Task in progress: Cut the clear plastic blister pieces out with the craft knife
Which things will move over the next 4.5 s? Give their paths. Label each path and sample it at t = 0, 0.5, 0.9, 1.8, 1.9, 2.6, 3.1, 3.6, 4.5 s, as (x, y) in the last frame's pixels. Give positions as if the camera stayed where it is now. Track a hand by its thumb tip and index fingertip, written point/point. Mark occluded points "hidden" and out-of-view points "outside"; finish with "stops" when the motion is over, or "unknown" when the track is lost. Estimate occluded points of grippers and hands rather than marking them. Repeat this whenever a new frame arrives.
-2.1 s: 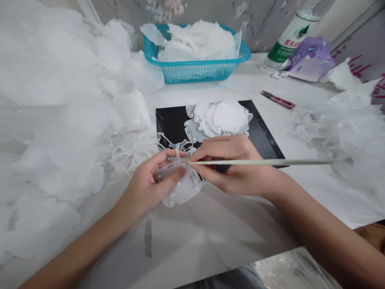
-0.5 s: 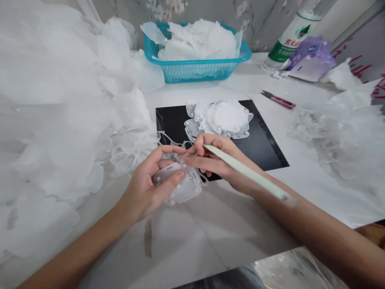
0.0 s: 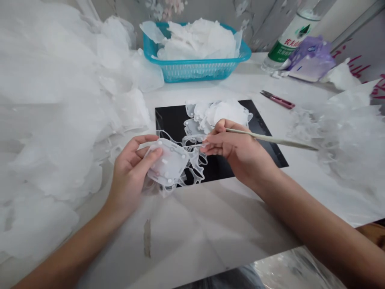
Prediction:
white craft knife: (268, 139) (256, 146) (240, 174) (266, 130) (271, 123) (247, 151) (244, 171) (271, 148) (252, 201)
clear plastic blister piece: (167, 163) (172, 164) (171, 171) (170, 176) (170, 177) (170, 179) (172, 181) stops
stringy plastic trim scrap: (192, 159) (196, 157) (191, 155) (190, 154) (190, 154) (188, 152) (185, 148) (187, 150) (184, 147)
left hand: (164, 149)/(158, 141) (171, 153)/(163, 141) (176, 162)/(169, 145) (182, 164)/(182, 155) (182, 164)/(181, 155) (183, 169)/(184, 156) (181, 171)/(186, 155) (182, 171)/(186, 152) (182, 174)/(189, 155)
right hand: (207, 138)/(222, 135) (208, 136)/(224, 134) (194, 160)/(211, 150) unknown

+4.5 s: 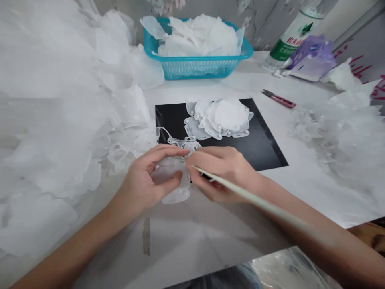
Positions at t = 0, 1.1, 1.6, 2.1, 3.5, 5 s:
white craft knife: (253, 199) (232, 165) (253, 112) (209, 215) hidden (281, 152)
clear plastic blister piece: (173, 180) (192, 152) hidden hidden hidden hidden
stringy plastic trim scrap: (183, 145) (168, 161) (187, 165) (171, 170) hidden hidden
stack of cut plastic blister pieces: (219, 118) (219, 118) (219, 118) (219, 118) (219, 118) (209, 103)
left hand: (182, 172)/(189, 153) (163, 152)/(151, 120) (185, 181)/(189, 177) (162, 167)/(165, 152) (187, 166)/(188, 145) (186, 181)/(186, 154)
right hand: (193, 166)/(194, 176) (202, 149)/(223, 148) (230, 112)/(239, 113) (192, 163)/(205, 165) (239, 120)/(256, 86) (170, 120)/(200, 101)

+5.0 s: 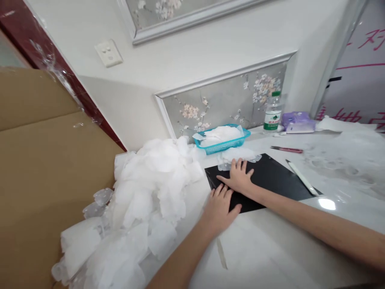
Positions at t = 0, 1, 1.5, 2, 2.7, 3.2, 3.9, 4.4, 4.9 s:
uncut clear plastic blister sheet: hidden (190, 166) (193, 173) (196, 181) (239, 225) (256, 218) (196, 196) (195, 187) (192, 189)
clear plastic blister piece: hidden hidden hidden hidden hidden hidden hidden (226, 153) (242, 170)
left hand: (240, 205)/(234, 189) (200, 176)/(196, 174) (182, 171)/(181, 170) unknown
right hand: (219, 171)/(234, 158) (192, 161)/(194, 158) (196, 172)/(195, 175) (205, 191)/(217, 193) (304, 279)/outside (295, 246)/(292, 242) (198, 165)/(199, 163) (217, 154)/(229, 156) (238, 168)/(244, 172)

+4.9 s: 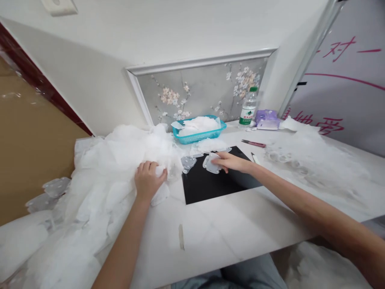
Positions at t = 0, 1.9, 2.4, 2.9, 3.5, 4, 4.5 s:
uncut clear plastic blister sheet: (164, 181) (221, 177) (225, 182) (230, 187) (226, 188) stops
clear plastic blister piece: hidden hidden hidden (175, 145) (185, 140) (204, 142) hidden
left hand: (162, 169)/(158, 167) (174, 171)/(171, 159) (176, 161)/(171, 153) (183, 153)/(178, 148) (187, 143)/(184, 136) (202, 150)/(202, 141) (212, 145)/(205, 136)
right hand: (208, 161)/(213, 164) (253, 196)/(264, 195) unknown

